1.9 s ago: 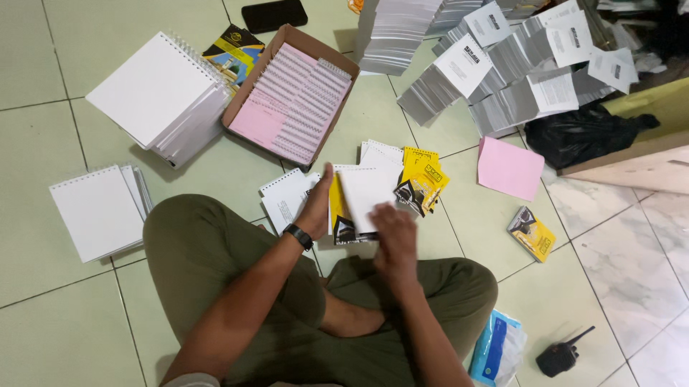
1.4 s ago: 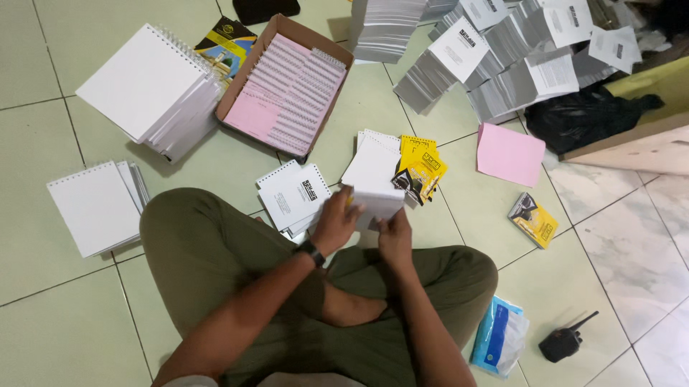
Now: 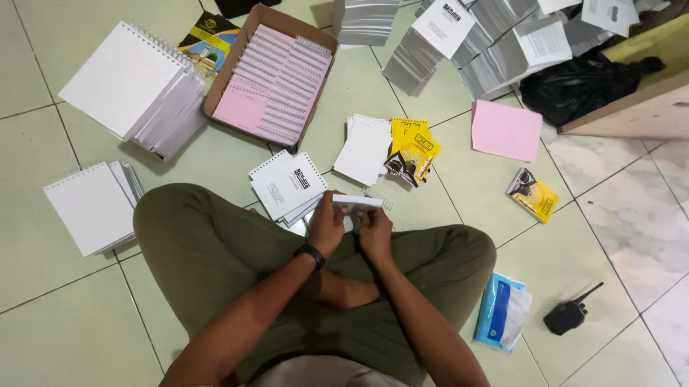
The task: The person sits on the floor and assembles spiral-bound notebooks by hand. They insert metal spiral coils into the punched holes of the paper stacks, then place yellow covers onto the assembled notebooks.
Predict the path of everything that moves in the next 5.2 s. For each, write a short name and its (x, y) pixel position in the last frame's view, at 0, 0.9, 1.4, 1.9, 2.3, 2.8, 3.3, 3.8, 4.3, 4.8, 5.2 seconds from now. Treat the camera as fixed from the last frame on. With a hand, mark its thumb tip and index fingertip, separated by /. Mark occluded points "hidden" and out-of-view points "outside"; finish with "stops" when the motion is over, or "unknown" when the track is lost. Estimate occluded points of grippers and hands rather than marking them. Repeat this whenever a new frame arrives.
white punched notebook: (356, 204) (357, 208) (334, 150) (337, 165) (349, 198) (348, 206) (348, 211) (349, 214) (347, 219) (347, 225) (346, 225)
metal spiral coil: (379, 200) (379, 200) (379, 200) (369, 200) (399, 175) (381, 180) (373, 180) (373, 189) (375, 196) (377, 205) (375, 206)
left hand: (340, 208)/(342, 198) (351, 199)/(341, 181) (331, 146)/(321, 118) (334, 161)/(332, 149) (351, 193)/(352, 176) (356, 200)/(358, 185) (357, 204)/(358, 185) (354, 210)/(355, 186) (352, 216)/(358, 192) (352, 221)/(359, 196) (349, 222)/(359, 193)
right hand: (364, 214)/(366, 212) (362, 217)/(368, 215) (389, 199)/(394, 189) (380, 208)/(372, 196) (407, 180)/(394, 169) (383, 187)/(386, 166) (371, 180)/(374, 172) (369, 191)/(373, 188) (368, 200)/(370, 184) (364, 187)/(363, 189) (361, 191)/(364, 187)

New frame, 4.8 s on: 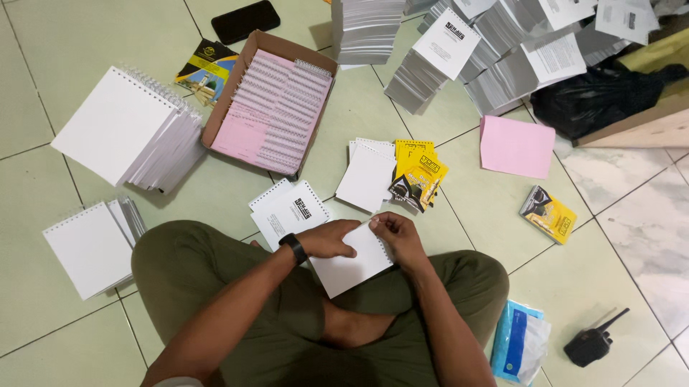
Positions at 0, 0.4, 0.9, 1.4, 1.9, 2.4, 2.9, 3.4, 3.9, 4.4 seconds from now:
white punched notebook: (352, 259) (350, 260) (350, 260) (348, 255) (346, 253) (346, 253) (343, 248) (343, 244) stops
metal spiral coil: (382, 239) (380, 239) (380, 239) (377, 231) (373, 225) (372, 224) (370, 223) stops
left hand: (356, 256)/(364, 227) (354, 257)/(363, 224) (355, 256)/(365, 225) (355, 251)/(364, 218) (351, 246)/(359, 214) (355, 248)/(363, 213) (356, 247)/(361, 210) (350, 238)/(356, 205) stops

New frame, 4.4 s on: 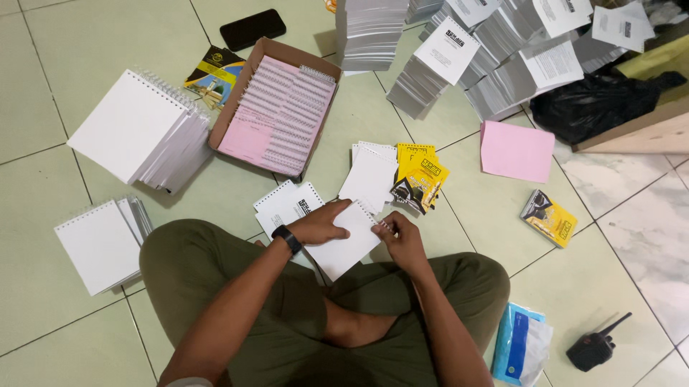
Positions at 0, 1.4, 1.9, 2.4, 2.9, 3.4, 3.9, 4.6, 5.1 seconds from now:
white punched notebook: (343, 241) (344, 240) (345, 245) (347, 252) (347, 254) (350, 259) (351, 256) (349, 252) (344, 241)
metal spiral coil: (375, 217) (371, 213) (372, 220) (375, 227) (376, 231) (380, 240) (381, 238) (379, 231) (373, 215)
left hand: (348, 234)/(354, 202) (353, 232)/(361, 203) (347, 239)/(356, 206) (356, 250)/(368, 215) (352, 250)/(364, 218) (352, 254)/(363, 221) (351, 252)/(363, 220) (349, 246)/(362, 213) (350, 235)/(357, 201)

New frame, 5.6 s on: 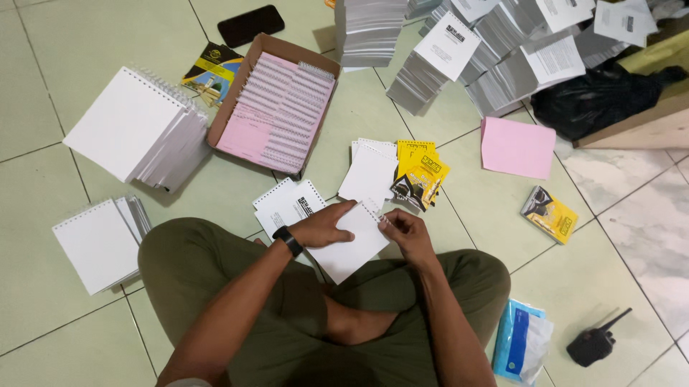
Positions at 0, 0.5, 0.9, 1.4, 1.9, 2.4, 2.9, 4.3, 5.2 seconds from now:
white punched notebook: (348, 243) (348, 249) (349, 253) (352, 255) (388, 239) (377, 253) (371, 258) (96, 232) (91, 231)
metal spiral coil: (376, 216) (378, 221) (380, 226) (383, 235) (400, 254) (397, 304) (374, 269) hidden hidden
left hand: (352, 236)/(362, 203) (360, 246)/(369, 210) (362, 251)/(369, 215) (356, 251)/(368, 219) (371, 235)/(388, 230) (350, 266)/(357, 265) (340, 264)/(346, 258) (47, 237)/(32, 243) (119, 233)/(122, 220)
right hand: (378, 224)/(379, 222) (371, 226)/(376, 223) (369, 227)/(373, 223) (371, 227)/(375, 221) (405, 246)/(407, 242) (396, 303)/(392, 305) (389, 277)/(412, 254) (54, 224)/(134, 202) (212, 233)/(214, 210)

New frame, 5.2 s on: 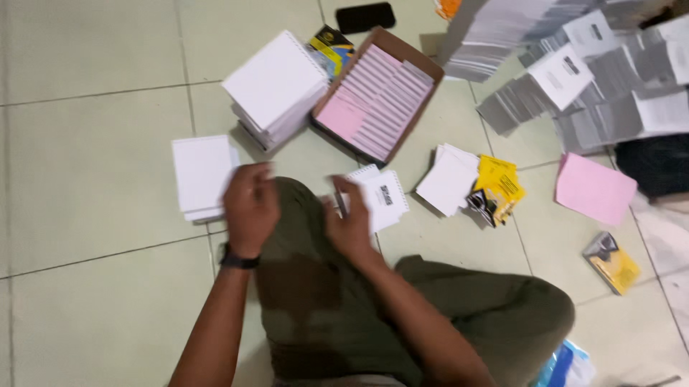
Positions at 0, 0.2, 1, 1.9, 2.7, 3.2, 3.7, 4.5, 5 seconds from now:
punched paper stack with printed title page: (379, 200) (376, 200) (390, 201) (446, 226) (453, 225) (422, 189) (424, 195) (410, 182) (410, 186)
yellow front cover: (496, 197) (496, 197) (496, 197) (496, 197) (496, 197) (500, 194) (515, 202) (413, 174) (414, 180)
left hand: (263, 177)/(271, 167) (374, 191)/(375, 167) (404, 191)/(406, 180) (444, 225)/(444, 214) (468, 220)/(464, 209) (437, 180)/(434, 173) (437, 182)/(432, 176) (422, 162)/(414, 152) (425, 170)/(416, 160)
right hand: (327, 198)/(335, 179) (400, 205)/(417, 192) (413, 211)/(426, 198) (467, 237)/(468, 233) (478, 230)/(479, 230) (492, 216)/(502, 196) (536, 207)/(538, 194) (456, 208)/(458, 189) (467, 203)/(467, 194)

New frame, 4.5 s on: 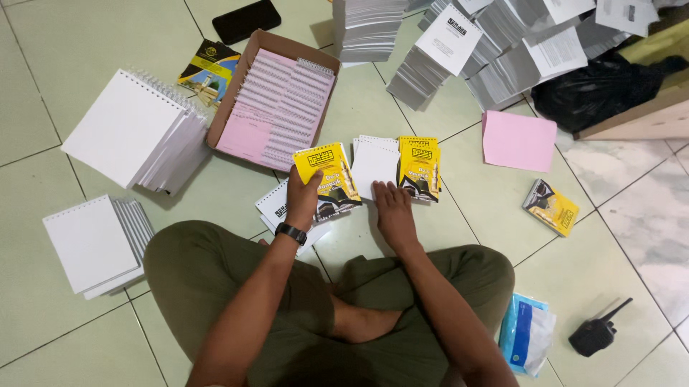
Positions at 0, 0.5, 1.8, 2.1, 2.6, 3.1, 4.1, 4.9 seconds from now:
punched paper stack with printed title page: (329, 187) (330, 192) (373, 218) (375, 216) (373, 215) (369, 218) (216, 85) (206, 79)
left hand: (323, 170)/(313, 160) (326, 178)/(317, 169) (358, 223)/(352, 201) (361, 220)/(354, 199) (358, 217)/(356, 208) (364, 216)/(356, 198) (219, 89)/(192, 73) (207, 84)/(187, 67)
right hand: (379, 203)/(375, 183) (388, 195)/(385, 186) (381, 228)/(382, 227) (382, 228)/(384, 225) (380, 225)/(382, 225) (376, 228)/(379, 235) (264, 112)/(263, 91) (257, 88)/(265, 65)

